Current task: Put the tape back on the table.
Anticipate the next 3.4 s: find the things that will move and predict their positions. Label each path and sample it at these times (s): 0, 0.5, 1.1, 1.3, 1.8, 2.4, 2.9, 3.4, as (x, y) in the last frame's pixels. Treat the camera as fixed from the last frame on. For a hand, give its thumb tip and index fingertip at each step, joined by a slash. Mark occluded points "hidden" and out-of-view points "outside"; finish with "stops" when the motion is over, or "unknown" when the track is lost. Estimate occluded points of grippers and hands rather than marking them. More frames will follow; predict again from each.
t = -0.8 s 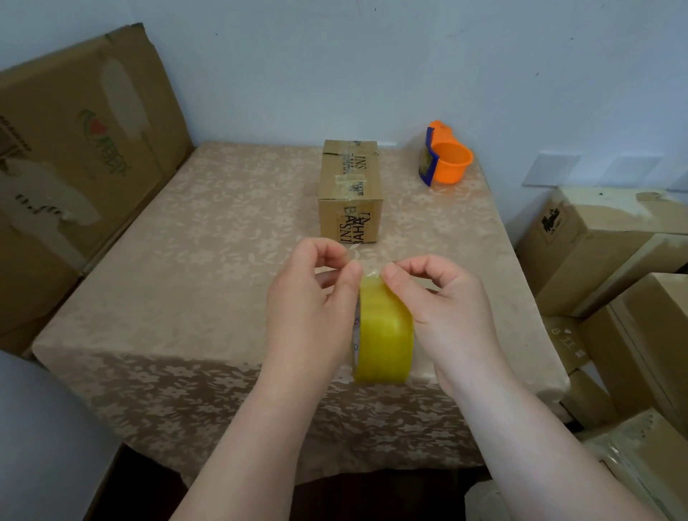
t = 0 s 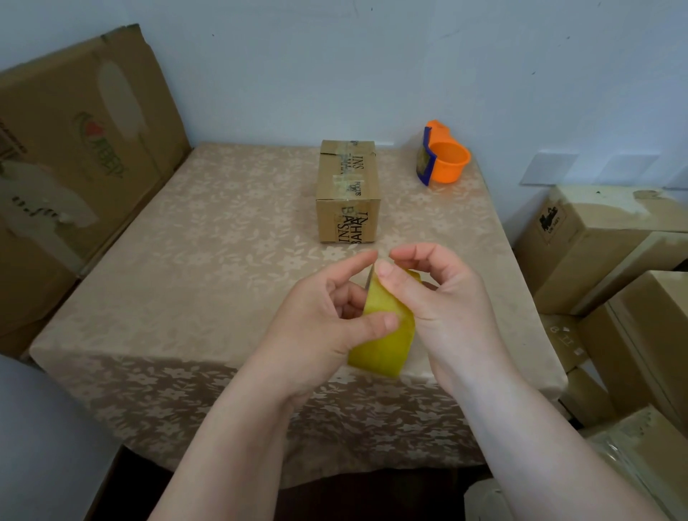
yellow roll of packing tape: (385, 320) (377, 296) (422, 254) (426, 249) (448, 228) (440, 238) stops
small teal box cutter: hidden (431, 316) (431, 316) (431, 316) (431, 316) (437, 321) (459, 231) hidden
left hand: (401, 326)/(383, 248) (381, 288)/(386, 252) (429, 280)/(434, 259) (430, 272)/(431, 243) (406, 286)/(415, 263) (398, 300)/(410, 280) (392, 292)/(401, 275) (371, 230)/(368, 184)
right hand: (375, 264)/(388, 255) (416, 253)/(405, 246) (445, 243)/(459, 230) (433, 259)/(429, 247) (463, 259)/(448, 235) (424, 317)/(441, 307) (470, 234)/(456, 222) (427, 254)/(424, 234)

